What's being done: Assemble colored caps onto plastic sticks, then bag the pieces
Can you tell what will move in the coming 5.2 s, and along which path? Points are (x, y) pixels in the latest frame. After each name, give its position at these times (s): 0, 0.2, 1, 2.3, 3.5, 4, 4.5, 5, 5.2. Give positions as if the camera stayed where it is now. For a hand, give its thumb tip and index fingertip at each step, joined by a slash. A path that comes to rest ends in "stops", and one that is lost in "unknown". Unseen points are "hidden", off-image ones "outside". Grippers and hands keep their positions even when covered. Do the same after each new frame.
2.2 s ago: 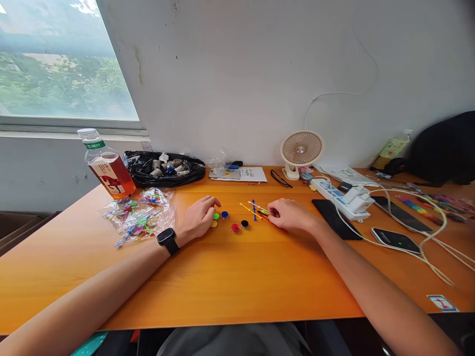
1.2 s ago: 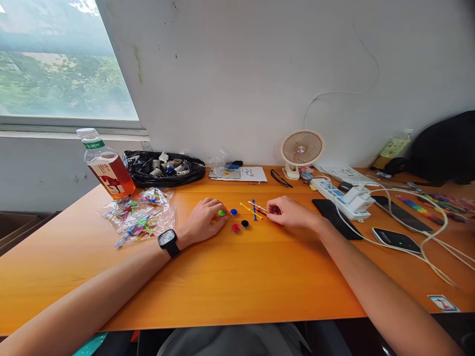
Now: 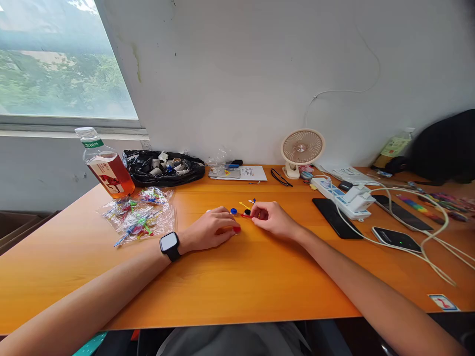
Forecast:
red plastic stick: (246, 218) (242, 220) (236, 227) (233, 227) (233, 230) stops
left hand: (235, 232)/(242, 232) (238, 232)/(243, 223) (238, 230)/(239, 227) (224, 210)/(226, 212) (237, 235)/(236, 234) (234, 226)/(239, 216) (227, 211)/(235, 210) (225, 214)/(213, 224) (226, 217)/(215, 224)
right hand: (253, 220)/(252, 220) (248, 221)/(247, 220) (239, 228)/(237, 232) (237, 232)/(236, 234) (237, 236)/(237, 237) (243, 219)/(242, 208) (264, 189)/(260, 201) (267, 218)/(269, 218) (269, 219)/(270, 219)

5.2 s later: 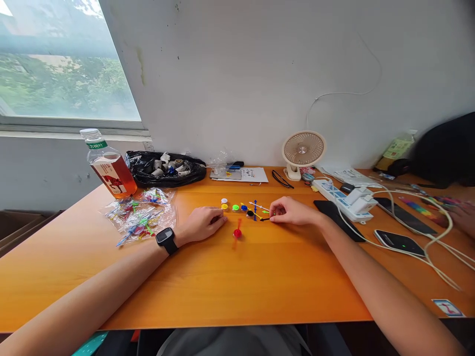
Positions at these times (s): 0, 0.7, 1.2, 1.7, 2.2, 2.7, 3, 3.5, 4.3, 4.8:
red plastic cap: (237, 233) (237, 233) (237, 233) (237, 233) (237, 233) (237, 233) (237, 232) (219, 222) hidden hidden
red plastic stick: (237, 231) (237, 231) (237, 231) (237, 231) (237, 231) (237, 231) (241, 228) (220, 222) (218, 207) (218, 209)
black plastic cap: (250, 214) (250, 214) (250, 214) (250, 214) (249, 213) (249, 213) (249, 213) (248, 213) (238, 231) (238, 232)
black plastic stick: (267, 220) (269, 216) (260, 207) (253, 210) (253, 211) (253, 211) (253, 211) (253, 212) (237, 229) (236, 229)
left hand: (227, 218)/(216, 225) (226, 217)/(217, 224) (226, 217)/(218, 225) (226, 218)/(218, 225) (226, 217)/(218, 225) (227, 216)/(220, 224) (239, 235)/(241, 231) (225, 223)/(225, 225) (238, 235)/(235, 233) (216, 218)/(230, 216)
right hand: (270, 221)/(271, 220) (276, 218)/(277, 218) (262, 212)/(261, 209) (253, 213)/(253, 212) (252, 212)/(249, 213) (252, 212)/(247, 213) (252, 212)/(247, 213) (251, 215)/(248, 213) (242, 232)/(237, 232) (243, 235)/(238, 233)

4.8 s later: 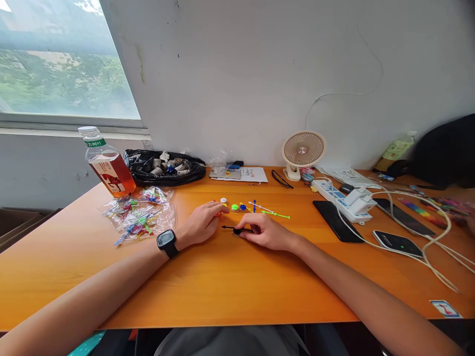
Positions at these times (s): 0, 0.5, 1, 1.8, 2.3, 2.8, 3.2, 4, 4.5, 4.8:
red plastic stick: (217, 208) (219, 210) (219, 210) (219, 210) (219, 210) (219, 210) (219, 211) (221, 212) (222, 218) (222, 218)
left hand: (215, 218)/(229, 215) (223, 210)/(225, 211) (233, 236)/(230, 234) (226, 235)/(229, 237) (219, 208)/(226, 209) (221, 207)/(227, 208) (217, 202)/(220, 203) (217, 202)/(218, 208) (220, 203)/(216, 214) (220, 202)/(219, 212)
right hand: (242, 235)/(236, 232) (240, 236)/(236, 233) (238, 239)/(232, 236) (236, 246)/(234, 238) (244, 214)/(243, 209) (256, 199)/(256, 206) (254, 214)/(248, 209) (257, 212)/(257, 214) stops

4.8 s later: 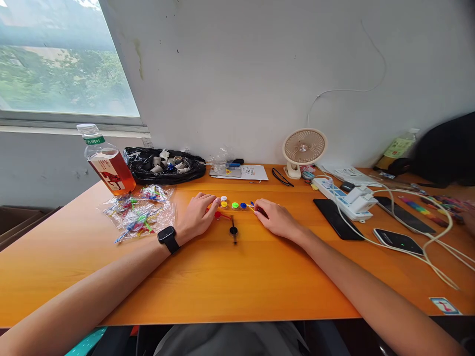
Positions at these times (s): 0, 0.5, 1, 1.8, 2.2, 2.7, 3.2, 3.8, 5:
black plastic cap: (233, 230) (233, 230) (233, 230) (223, 225) hidden hidden hidden hidden (205, 206)
black plastic stick: (234, 229) (234, 229) (234, 229) (227, 222) hidden hidden hidden hidden (208, 203)
yellow plastic cap: (224, 204) (224, 204) (224, 204) (224, 204) (224, 204) (224, 204) (226, 205) (233, 217) (240, 226)
blue plastic stick: (252, 204) (253, 205) (253, 204) (253, 204) (253, 205) (259, 212) (259, 210) stops
left hand: (220, 199)/(219, 210) (221, 200)/(218, 212) (222, 201)/(221, 212) (228, 226)/(238, 217) (219, 216)/(228, 215) (210, 208)/(219, 203) (222, 213)/(230, 204) (231, 222)/(237, 217) (238, 236)/(247, 224)
right hand: (256, 211)/(257, 213) (257, 212)/(257, 214) (257, 212)/(256, 214) (257, 212)/(256, 214) (258, 211)/(258, 213) (261, 207)/(260, 210) (262, 207)/(258, 207) (262, 207)/(257, 206) (264, 204)/(258, 207)

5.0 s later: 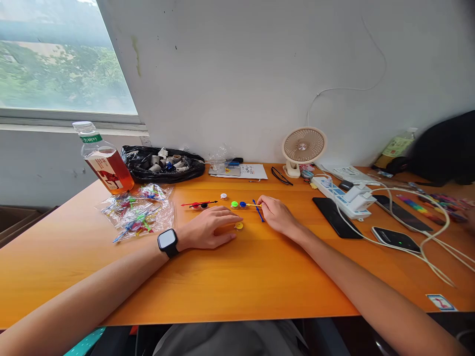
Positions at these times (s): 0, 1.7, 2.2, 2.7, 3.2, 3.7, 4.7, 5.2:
yellow plastic stick: (252, 205) (249, 203) (237, 219) (234, 226) (235, 226) (243, 222) stops
blue plastic stick: (259, 211) (259, 211) (259, 211) (259, 211) (259, 211) (259, 211) (259, 211) (257, 201)
right hand: (263, 202)/(257, 206) (255, 204)/(250, 206) (244, 220)/(244, 224) (245, 227)/(245, 233) (245, 230)/(245, 235) (245, 219)/(243, 213) (260, 204)/(259, 206) (259, 206)/(260, 208)

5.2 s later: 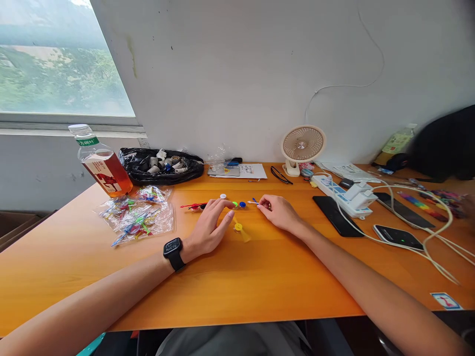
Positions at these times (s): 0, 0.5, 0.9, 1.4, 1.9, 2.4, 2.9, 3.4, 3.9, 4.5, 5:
yellow plastic stick: (241, 229) (241, 229) (241, 229) (241, 229) (241, 229) (241, 229) (240, 232) (235, 223) (231, 215) (245, 236) (238, 220)
left hand: (232, 212)/(236, 210) (233, 213)/(237, 211) (233, 213)/(237, 211) (235, 216)/(238, 211) (236, 216)/(238, 213) (236, 216)/(238, 213) (243, 229)/(251, 220) (248, 249)/(260, 237) (247, 247)/(260, 236) (246, 240)/(254, 235) (231, 222)/(238, 220)
right hand: (259, 206)/(260, 208) (263, 201)/(262, 200) (262, 200)/(258, 198) (257, 205)/(255, 204) (254, 207)/(254, 207) (254, 206)/(254, 208) (254, 205)/(253, 207) (256, 204)/(252, 206) stops

